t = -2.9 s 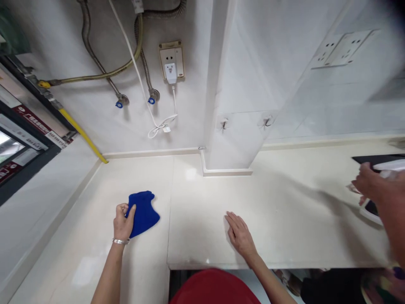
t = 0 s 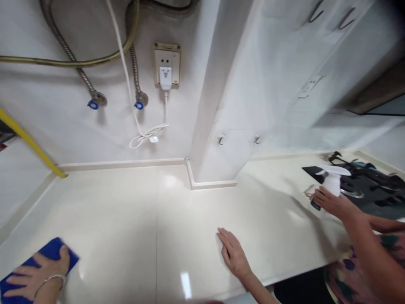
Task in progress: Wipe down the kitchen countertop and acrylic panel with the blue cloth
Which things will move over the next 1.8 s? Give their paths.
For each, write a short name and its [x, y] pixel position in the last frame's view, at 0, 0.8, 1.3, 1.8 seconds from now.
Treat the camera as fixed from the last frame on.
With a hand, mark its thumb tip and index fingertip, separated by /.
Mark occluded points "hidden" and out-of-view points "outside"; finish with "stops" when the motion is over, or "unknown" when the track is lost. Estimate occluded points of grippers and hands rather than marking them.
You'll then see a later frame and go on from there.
right hand: [226, 247]/[218, 234] [226, 247]/[218, 231] [228, 244]/[226, 225] [308, 208]/[315, 198]

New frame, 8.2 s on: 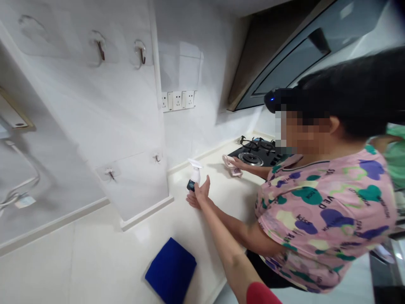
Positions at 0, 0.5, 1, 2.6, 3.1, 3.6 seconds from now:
white spray bottle: hidden [191, 184] hidden outside outside hidden

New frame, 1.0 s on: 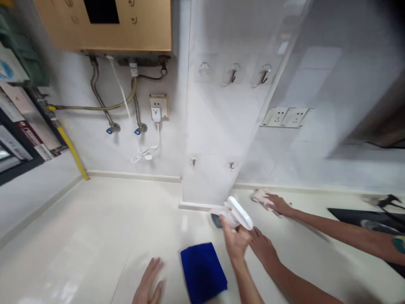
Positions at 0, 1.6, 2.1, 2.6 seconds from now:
white spray bottle: hidden [106, 292] [92, 292] outside
left hand: [159, 284]/[162, 264] outside/[105, 289] unknown

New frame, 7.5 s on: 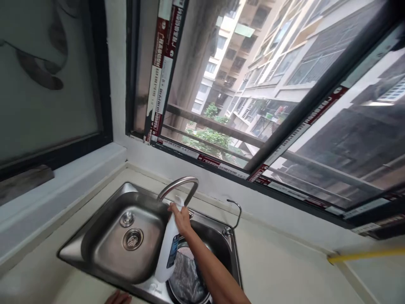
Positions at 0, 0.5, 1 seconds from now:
white spray bottle: [170, 245] [144, 223] [120, 276]
right hand: [172, 203]/[169, 210] [149, 188]/[145, 194] [92, 246]/[93, 259]

